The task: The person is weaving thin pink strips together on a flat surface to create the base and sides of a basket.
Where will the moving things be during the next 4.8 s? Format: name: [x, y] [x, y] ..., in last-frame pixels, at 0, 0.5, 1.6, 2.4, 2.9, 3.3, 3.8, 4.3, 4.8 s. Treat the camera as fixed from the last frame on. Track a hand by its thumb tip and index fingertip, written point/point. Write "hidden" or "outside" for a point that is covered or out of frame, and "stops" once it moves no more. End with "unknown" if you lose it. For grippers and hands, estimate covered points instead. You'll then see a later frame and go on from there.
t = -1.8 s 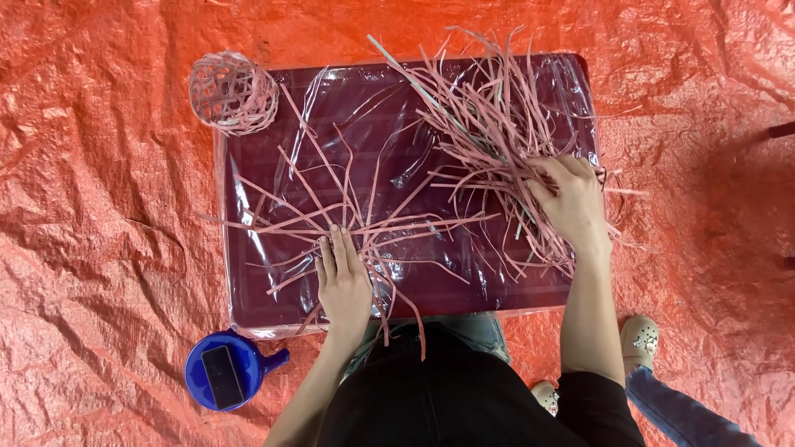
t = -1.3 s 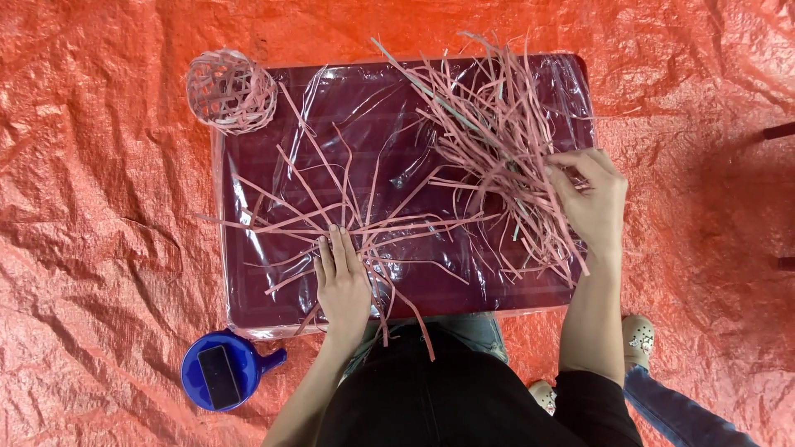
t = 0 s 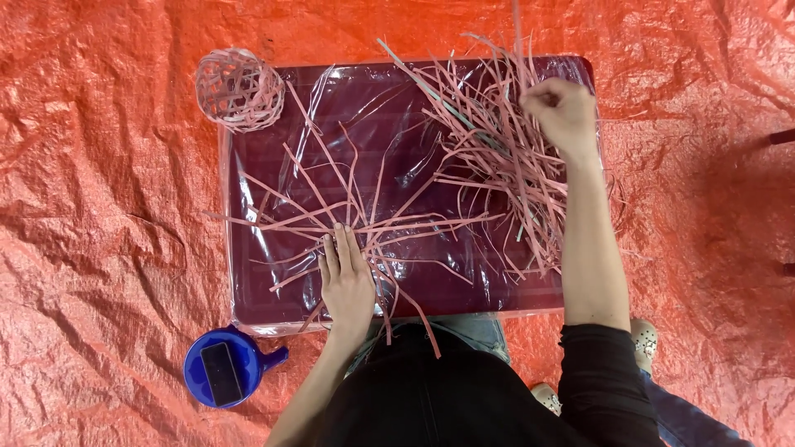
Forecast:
thin pink strip: [522, 87] [603, 61] hidden hidden hidden hidden hidden hidden hidden
thin pink strip: hidden hidden hidden [563, 92] [589, 85] hidden hidden hidden hidden
thin pink strip: hidden hidden hidden hidden hidden hidden [563, 88] [589, 72] [617, 73]
right hand: [524, 103]/[521, 100] [593, 75]/[603, 64] [540, 160]/[538, 152] [565, 119]/[563, 114] [584, 115]/[585, 103] [549, 122]/[548, 115] [569, 114]/[567, 106] [597, 95]/[599, 68] [615, 96]/[618, 67]

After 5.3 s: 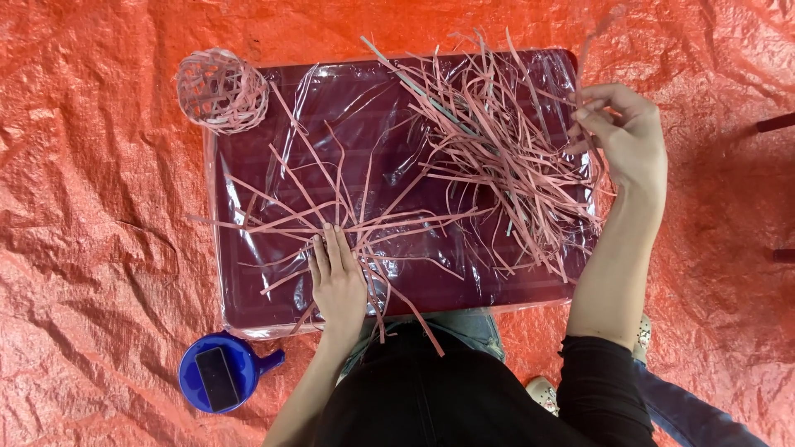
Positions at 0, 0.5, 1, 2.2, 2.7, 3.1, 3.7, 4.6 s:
thin pink strip: [579, 89] [545, 99] hidden hidden hidden hidden hidden hidden
thin pink strip: hidden hidden hidden [562, 108] [571, 92] [585, 84] hidden hidden
right hand: [579, 117]/[575, 99] [567, 130]/[560, 117] [540, 134]/[546, 126] [568, 129]/[562, 125] [578, 113]/[570, 106] [590, 105]/[584, 99] [515, 93]/[517, 98] [681, 53]/[670, 63]

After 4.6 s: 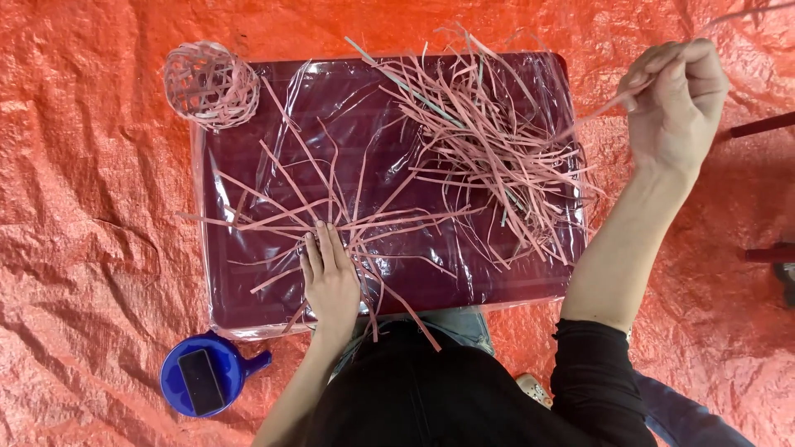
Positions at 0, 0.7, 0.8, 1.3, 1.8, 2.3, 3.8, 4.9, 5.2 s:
thin pink strip: [646, 84] [493, 138] [451, 185] [376, 229] [367, 236] [358, 245] [346, 250] [353, 244] [352, 242]
right hand: [670, 57]/[660, 66] [498, 153]/[483, 148] [454, 176]/[437, 170] [352, 200]/[346, 203] [355, 221]/[352, 216] [347, 232]/[343, 230] [349, 240]/[335, 235] [358, 237]/[346, 231] [355, 236]/[344, 231]

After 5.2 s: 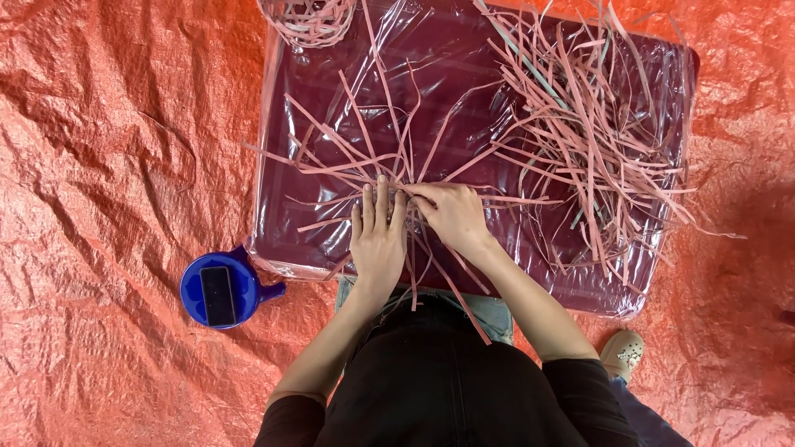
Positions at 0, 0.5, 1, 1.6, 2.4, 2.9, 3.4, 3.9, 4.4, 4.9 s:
thin pink strip: hidden hidden hidden hidden hidden hidden hidden [641, 128] [731, 139] [680, 153]
left hand: [400, 216]/[398, 194] [399, 215]/[394, 190] [402, 210]/[396, 185] [406, 215]/[403, 183] [403, 212]/[402, 181] [406, 213]/[407, 181] [404, 213]/[403, 184] stops
right hand: [416, 199]/[405, 190] [419, 200]/[403, 191] [421, 202]/[406, 192] [424, 203]/[415, 192] [426, 202]/[411, 191] [432, 204]/[420, 193] [559, 186]/[568, 176] [638, 165]/[641, 165] [709, 186]/[717, 182] [677, 189]/[681, 182]

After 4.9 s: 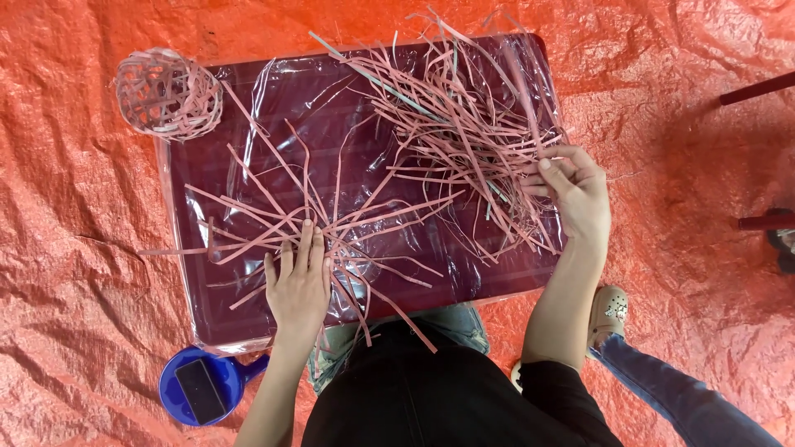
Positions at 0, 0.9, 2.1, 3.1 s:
thin pink strip: [534, 130] [591, 84] hidden hidden
right hand: [544, 161]/[546, 153] [590, 116]/[593, 101] [465, 165]/[482, 152] [477, 183]/[492, 184]

